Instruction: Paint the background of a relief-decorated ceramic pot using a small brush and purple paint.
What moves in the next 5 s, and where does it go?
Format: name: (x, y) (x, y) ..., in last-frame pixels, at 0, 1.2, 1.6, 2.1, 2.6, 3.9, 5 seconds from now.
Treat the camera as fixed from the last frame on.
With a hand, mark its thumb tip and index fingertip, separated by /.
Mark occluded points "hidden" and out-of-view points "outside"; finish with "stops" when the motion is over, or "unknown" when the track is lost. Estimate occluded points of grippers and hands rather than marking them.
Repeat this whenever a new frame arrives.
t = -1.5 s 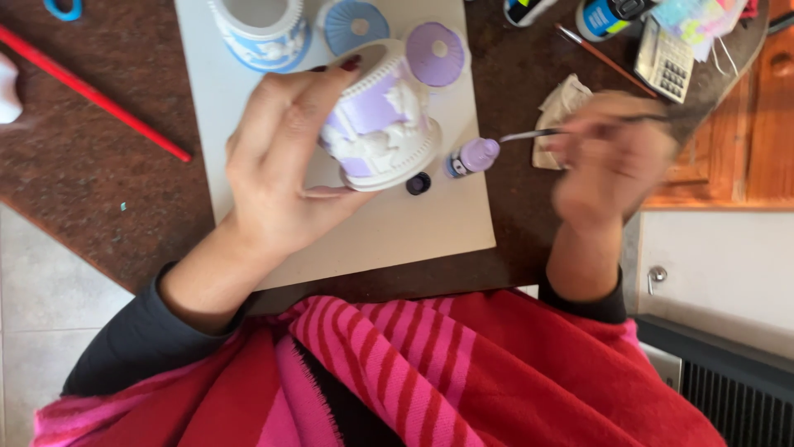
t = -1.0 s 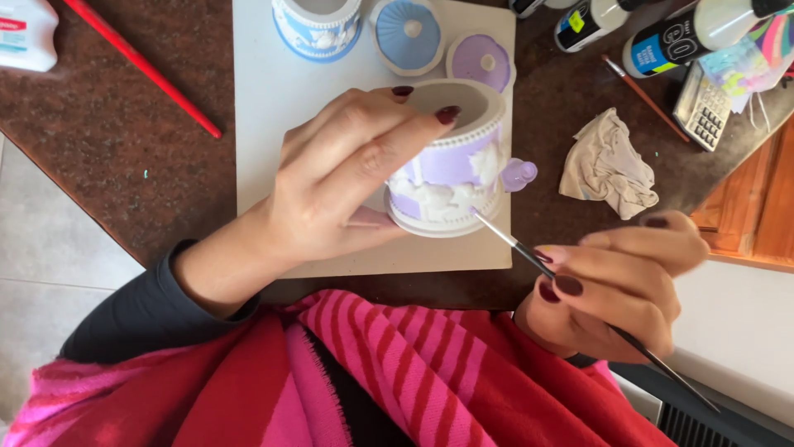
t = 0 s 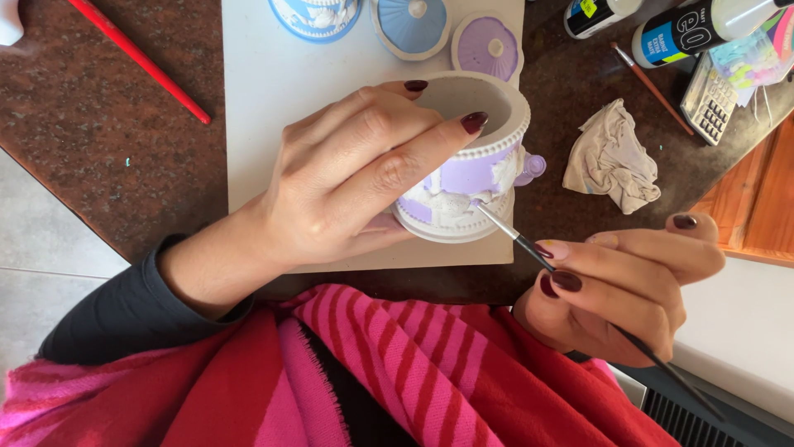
purple and white relief ceramic pot: (462, 158) (459, 148) (459, 149) (459, 149) (456, 141) (460, 138) (468, 132)
thin black paintbrush: (595, 308) (593, 314) (582, 319) (581, 319) (596, 294) (731, 198) (724, 158)
left hand: (450, 194)/(467, 125) (449, 177)/(460, 121) (449, 177)/(456, 120) (453, 176)/(461, 118) (438, 170)/(461, 122) (449, 175)/(461, 92) (462, 171)/(471, 81)
right hand: (566, 269)/(574, 282) (533, 264)/(560, 279) (544, 275)/(566, 294) (533, 275)/(552, 292) (553, 257)/(560, 263) (697, 190)/(672, 182) (681, 140)/(672, 138)

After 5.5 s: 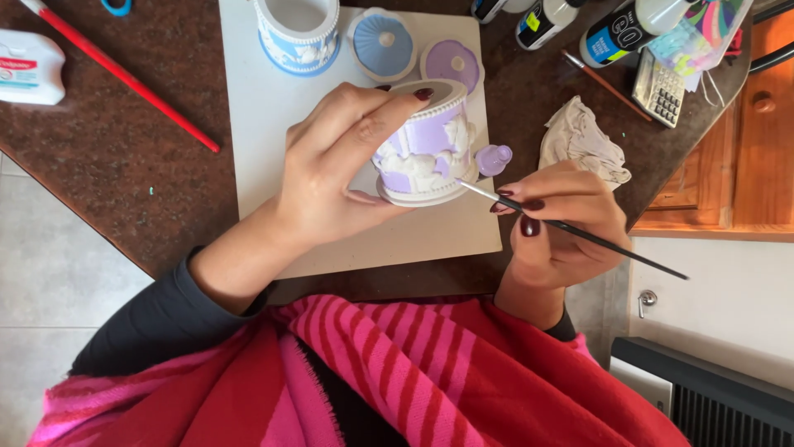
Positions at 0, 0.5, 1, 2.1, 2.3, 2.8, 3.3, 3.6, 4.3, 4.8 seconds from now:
thin black paintbrush: (571, 228) (550, 235) (545, 242) (578, 131) (578, 128) (574, 130) (573, 134) (586, 136) (590, 203) (522, 276)
left hand: (432, 174)/(420, 96) (435, 179)/(417, 97) (433, 175)/(414, 98) (425, 176)/(413, 107) (423, 175)/(413, 107) (423, 174)/(410, 105) (423, 174)/(410, 104) (425, 176)/(412, 105) (437, 177)/(411, 101) (444, 191)/(403, 115)
right hand: (527, 210)/(537, 200) (511, 207)/(522, 203) (502, 209)/(518, 208) (523, 144)/(518, 147) (519, 143)/(515, 150) (515, 146)/(512, 152) (514, 147)/(512, 152) (533, 143)/(530, 148) (587, 197)/(591, 183) (495, 247)/(514, 244)

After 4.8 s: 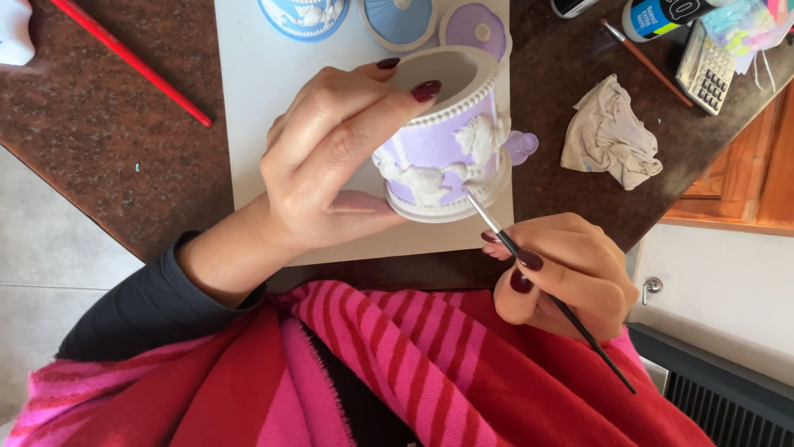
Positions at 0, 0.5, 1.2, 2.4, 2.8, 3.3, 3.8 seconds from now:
thin black paintbrush: (546, 287) (546, 285) (553, 288) (562, 294) (559, 293) (557, 298) (560, 305)
left hand: (460, 184)/(417, 96) (458, 181)/(419, 100) (463, 182)/(427, 107) (461, 181)/(431, 106) (449, 175)/(429, 104) (456, 182)/(429, 105) (452, 187)/(429, 113)
right hand: (515, 250)/(538, 251) (512, 247)/(534, 248) (519, 252)/(542, 250) (530, 259)/(554, 256) (526, 257)/(551, 255) (516, 258)/(540, 254) (524, 261)/(551, 257)

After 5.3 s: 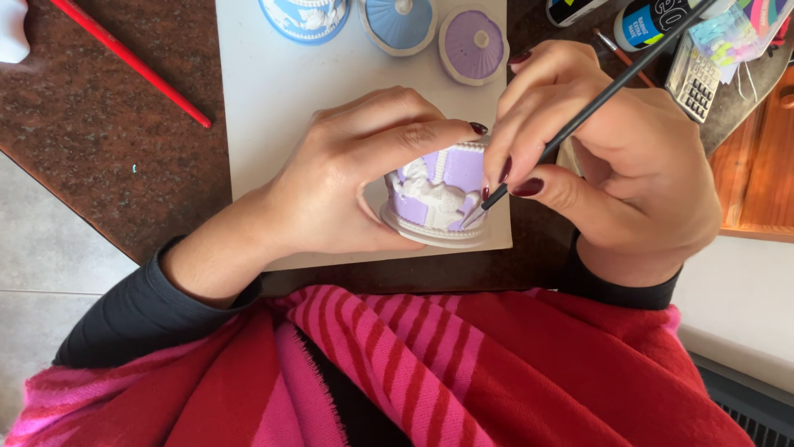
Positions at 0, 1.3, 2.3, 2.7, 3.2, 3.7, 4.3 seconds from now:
purple and white relief ceramic pot: (439, 189) (447, 183) (449, 158) (447, 158) (453, 151) (460, 150) (448, 142)
thin black paintbrush: (593, 106) (618, 111) (643, 204) (655, 206) (669, 205) (680, 193) (659, 139)
left hand: (452, 227)/(471, 134) (453, 219)/(467, 125) (463, 198)/(465, 105) (460, 196)/(461, 108) (469, 188)/(459, 98) (468, 194)/(456, 98) (444, 196)/(440, 88)
right hand: (504, 186)/(515, 176) (521, 186)/(540, 180) (568, 209)/(591, 198) (586, 192)/(611, 197) (612, 195)/(641, 188) (627, 180)/(666, 182) (594, 132)/(598, 133)

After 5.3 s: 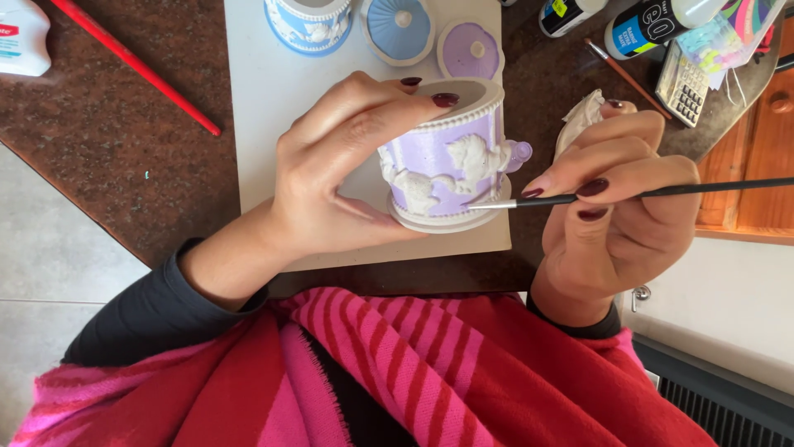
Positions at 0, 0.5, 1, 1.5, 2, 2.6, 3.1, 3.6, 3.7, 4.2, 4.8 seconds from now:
purple and white relief ceramic pot: (445, 156) (444, 158) (443, 157) (442, 155) (441, 152) (439, 141) stops
thin black paintbrush: (635, 194) (647, 201) (649, 196) (650, 192) (604, 297) (585, 274) (591, 272) (596, 272) (595, 269) (601, 283) (598, 282)
right hand: (581, 189)/(602, 189) (603, 193)/(613, 192) (612, 194)/(636, 187) (614, 192)/(632, 184) (569, 261)/(604, 265) (561, 254)/(587, 254) (562, 255)/(592, 251) (565, 245)/(594, 246) (562, 257)/(595, 250) (565, 257)/(595, 253) (574, 257)/(603, 253)

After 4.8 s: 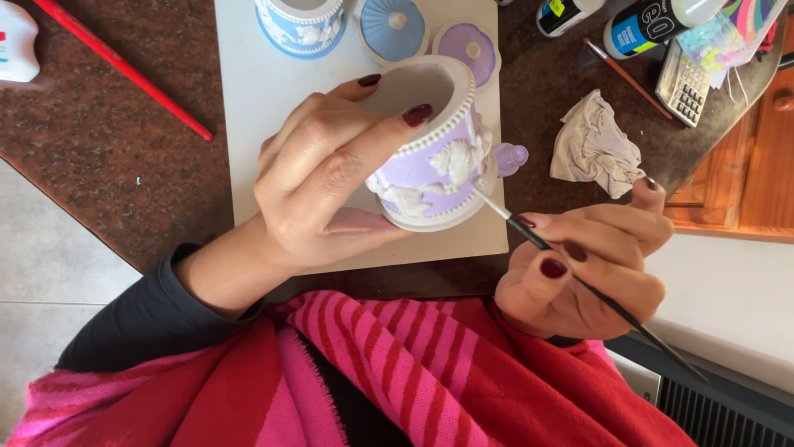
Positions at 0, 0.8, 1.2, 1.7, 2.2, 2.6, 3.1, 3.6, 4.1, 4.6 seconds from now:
purple and white relief ceramic pot: (429, 144) (425, 143) (426, 142) (427, 141) (428, 142) (427, 141) (403, 119) (460, 154) (433, 186) (427, 183)
thin black paintbrush: (588, 284) (644, 233) (651, 244) (614, 260) (654, 247) (630, 254) (545, 152) (616, 103) (687, 281) (589, 350)
left hand: (446, 210)/(413, 119) (449, 191)/(411, 113) (443, 190)/(410, 110) (443, 190)/(414, 111) (447, 187)/(413, 109) (452, 191)/(411, 112) (438, 176)/(318, 101) (408, 251)/(432, 156) (380, 245)/(415, 202) (384, 260)/(414, 227)
right hand: (563, 259)/(594, 254) (578, 222)/(600, 200) (579, 229)/(597, 210) (561, 250)/(593, 227) (599, 222)/(624, 208) (581, 239)/(611, 221) (468, 259)/(566, 120) (516, 208)/(629, 24) (721, 331)/(717, 252) (546, 337)/(559, 308)

